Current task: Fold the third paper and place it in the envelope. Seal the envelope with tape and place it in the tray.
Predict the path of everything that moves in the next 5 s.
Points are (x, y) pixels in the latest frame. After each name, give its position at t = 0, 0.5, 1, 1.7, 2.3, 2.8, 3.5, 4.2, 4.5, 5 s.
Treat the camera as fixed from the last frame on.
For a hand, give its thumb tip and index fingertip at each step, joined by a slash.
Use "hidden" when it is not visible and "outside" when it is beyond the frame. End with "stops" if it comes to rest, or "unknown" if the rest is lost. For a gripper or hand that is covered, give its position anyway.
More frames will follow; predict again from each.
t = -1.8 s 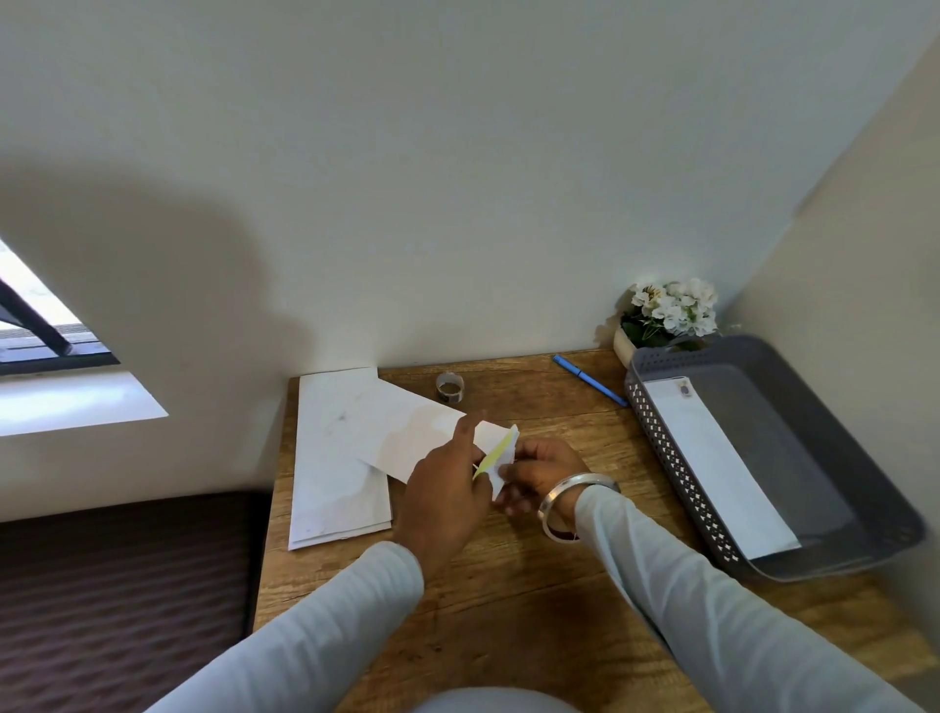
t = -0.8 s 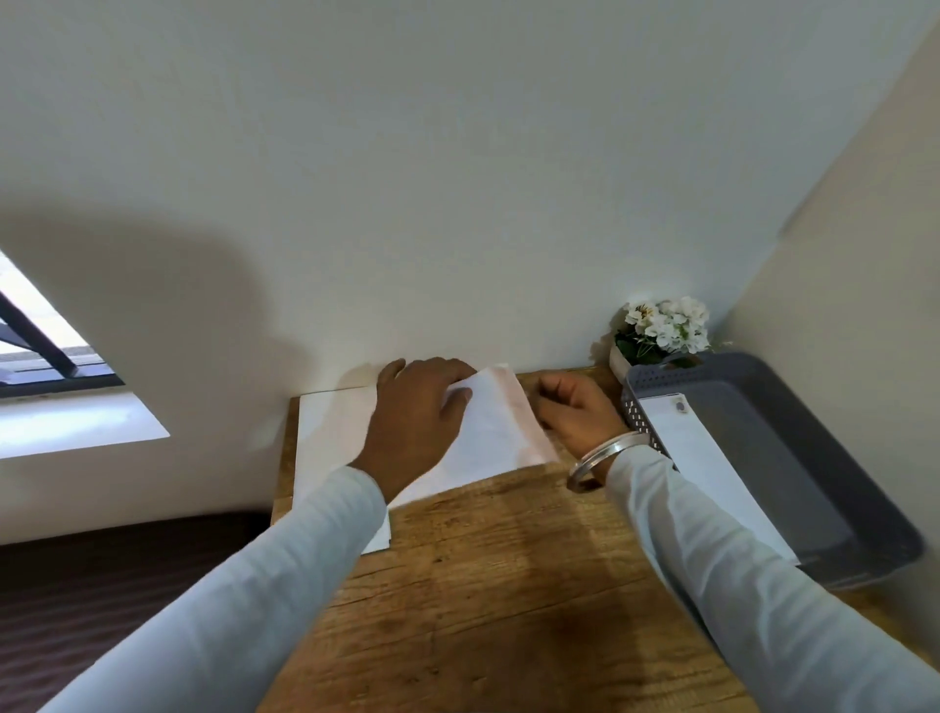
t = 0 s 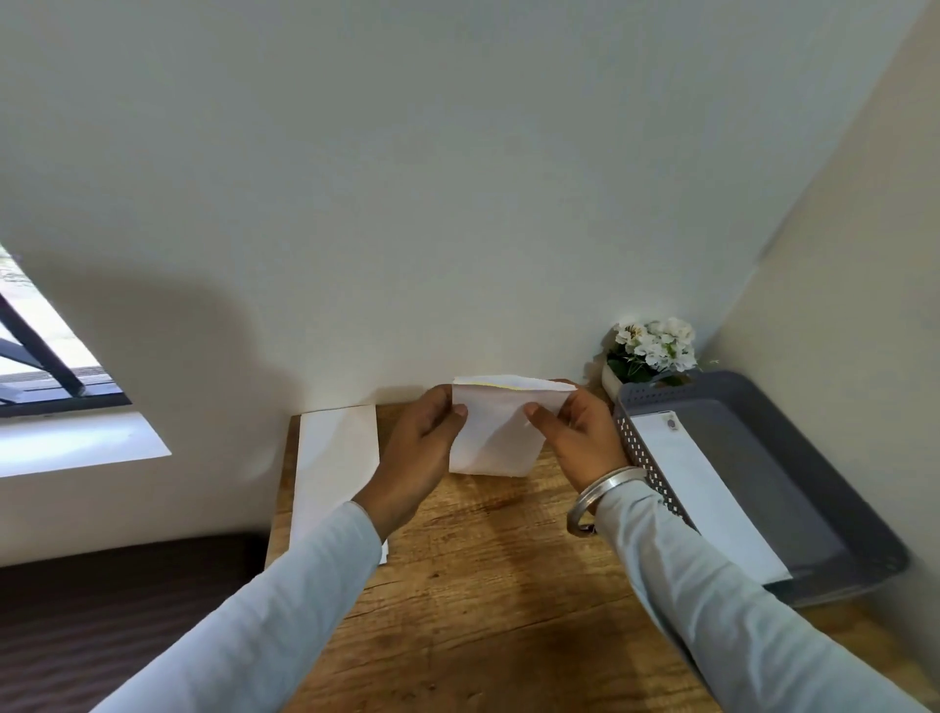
white envelope: (499, 426) (496, 445) (494, 455) (529, 527) (539, 562) (553, 555) (561, 539) (540, 570) stops
left hand: (461, 403)/(480, 387) (465, 386)/(451, 368) (460, 387)/(466, 372) (441, 469)/(449, 482) (453, 513)/(447, 518) (449, 559)/(457, 524) (453, 559)/(457, 526) (458, 539)/(467, 502) (440, 583)/(450, 540) (445, 585)/(450, 537)
right hand: (528, 408)/(528, 392) (530, 405)/(544, 379) (532, 398)/(536, 368) (543, 479)/(536, 457) (549, 511)/(535, 498) (479, 535)/(464, 503) (484, 550)/(466, 501) (515, 519)/(484, 479) (497, 524)/(474, 488) (479, 533)/(459, 502)

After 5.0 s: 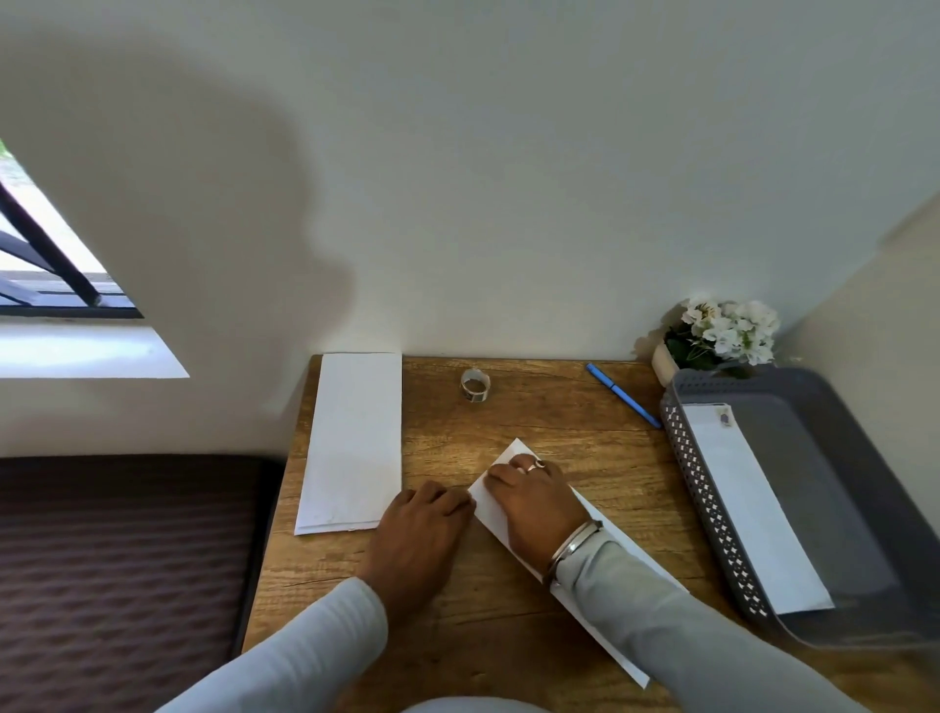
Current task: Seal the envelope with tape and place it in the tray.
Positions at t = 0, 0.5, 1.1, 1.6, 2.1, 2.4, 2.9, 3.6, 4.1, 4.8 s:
small roll of stamps: (474, 385) (474, 385) (474, 385) (474, 385) (474, 385) (474, 385) (476, 385) (488, 421) (491, 436) (485, 427)
left hand: (458, 556)/(468, 507) (460, 562)/(470, 510) (488, 511)/(496, 469) (460, 567)/(471, 517) (469, 538)/(479, 491) (476, 492)/(479, 479) (460, 397)/(469, 369) (487, 424)/(490, 424) (489, 454)/(501, 438) (483, 440)/(491, 431)
right hand: (500, 510)/(481, 473) (491, 508)/(476, 474) (534, 474)/(507, 445) (519, 492)/(499, 455) (534, 478)/(510, 432) (539, 468)/(512, 440) (525, 441)/(506, 428) (487, 429)/(494, 417) (501, 449)/(509, 435) (495, 462)/(493, 461)

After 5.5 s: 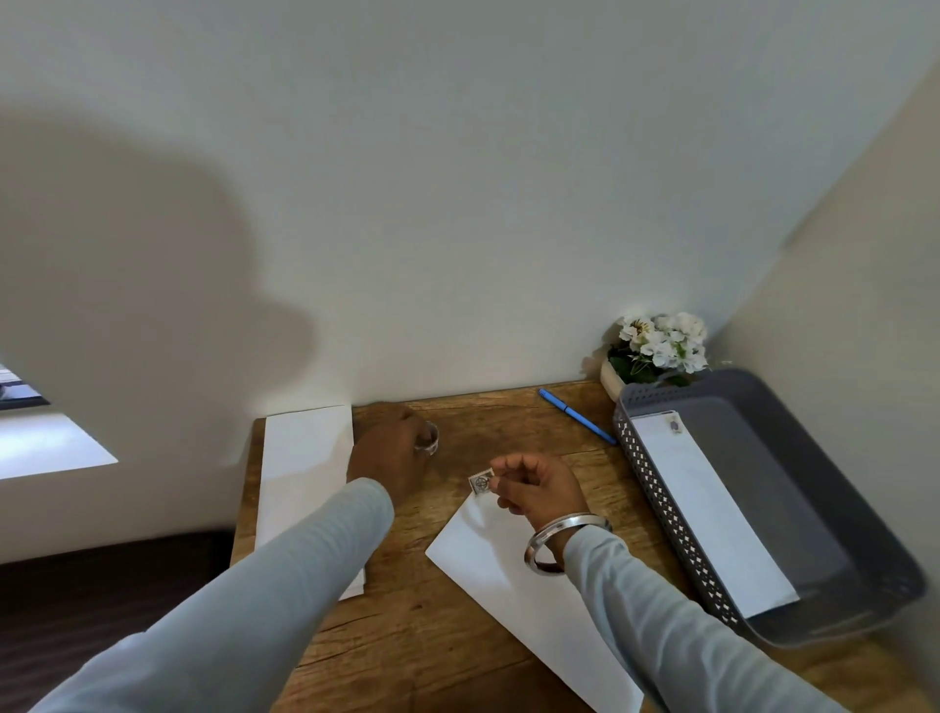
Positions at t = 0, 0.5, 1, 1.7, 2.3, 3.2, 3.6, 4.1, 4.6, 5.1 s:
postage stamp: (482, 481) (469, 494) (497, 521) (492, 505) stops
left hand: (427, 444)/(430, 435) (462, 489)/(461, 464) (473, 506)/(480, 479) (477, 513)/(481, 492) (483, 506)/(492, 495) (486, 501)/(493, 495) (484, 499)/(490, 495) (478, 502)/(486, 494) (472, 524)/(484, 490) (486, 501)/(484, 500)
right hand: (492, 483)/(492, 469) (486, 494)/(486, 486) (514, 518)/(511, 505) (506, 511)/(505, 501) (505, 507)/(510, 499) (494, 506)/(508, 503) (493, 506)/(503, 506) (507, 514)/(506, 511) (503, 534)/(488, 502) (514, 540)/(500, 512)

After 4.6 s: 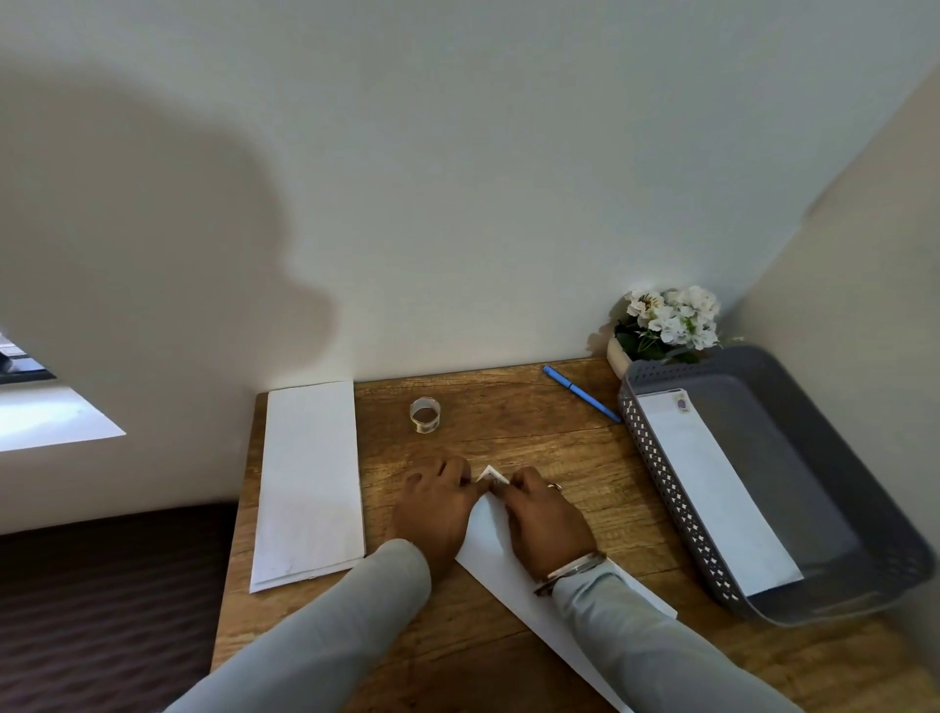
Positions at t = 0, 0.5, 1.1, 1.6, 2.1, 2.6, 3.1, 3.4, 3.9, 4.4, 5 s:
left hand: (473, 499)/(485, 466) (487, 476)/(485, 476) (471, 484)/(478, 467) (471, 482)/(475, 470) (470, 484)/(473, 469) (468, 488)/(470, 463) (471, 502)/(484, 470) (467, 501)/(484, 470) (467, 487)/(475, 473) stops
right hand: (504, 509)/(489, 477) (515, 515)/(502, 487) (515, 524)/(487, 479) (513, 525)/(490, 484) (517, 532)/(494, 494) (509, 545)/(488, 476) (504, 547)/(497, 491) (508, 544)/(503, 494) (508, 547)/(498, 492) (506, 546)/(489, 481) (505, 546)/(501, 493)

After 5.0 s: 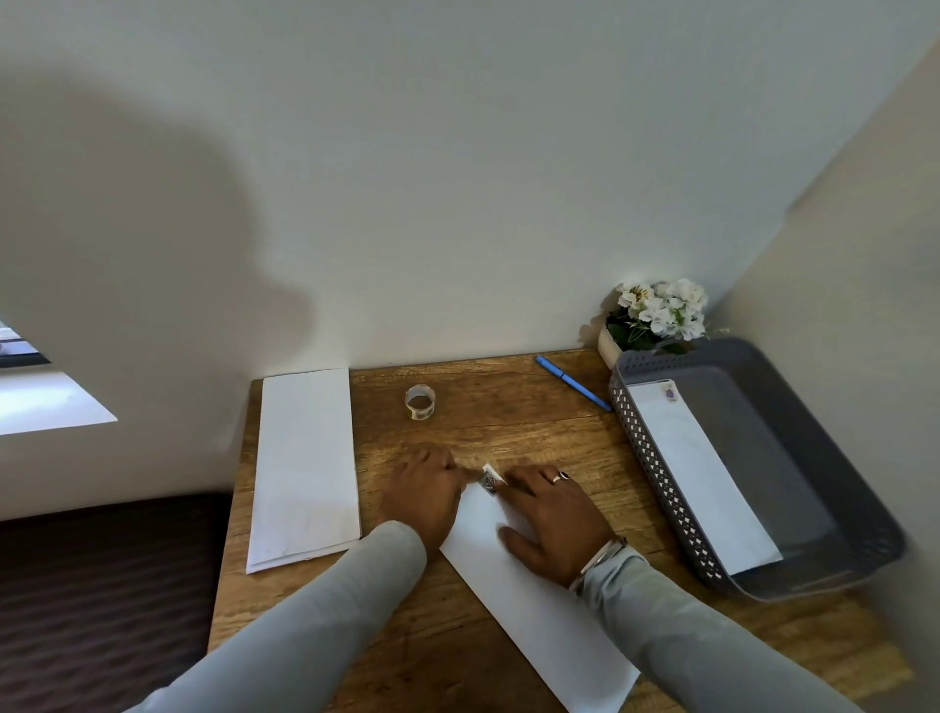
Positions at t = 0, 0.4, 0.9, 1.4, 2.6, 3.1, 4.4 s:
white envelope: (540, 591) (540, 591) (540, 591) (540, 591) (614, 577) (806, 512) (768, 476)
postage stamp: (489, 481) (489, 481) (489, 481) (489, 481) (543, 425) (689, 351) (704, 387)
left hand: (459, 477)/(473, 460) (460, 473)/(464, 446) (459, 471)/(462, 447) (457, 475)/(466, 455) (531, 418)/(531, 425) (629, 343)/(627, 339) (686, 467)/(662, 451)
right hand: (499, 528)/(495, 477) (499, 531)/(487, 483) (497, 528)/(497, 477) (501, 534)/(491, 489) (532, 434)/(542, 451) (674, 390)/(685, 387) (702, 447)/(704, 429)

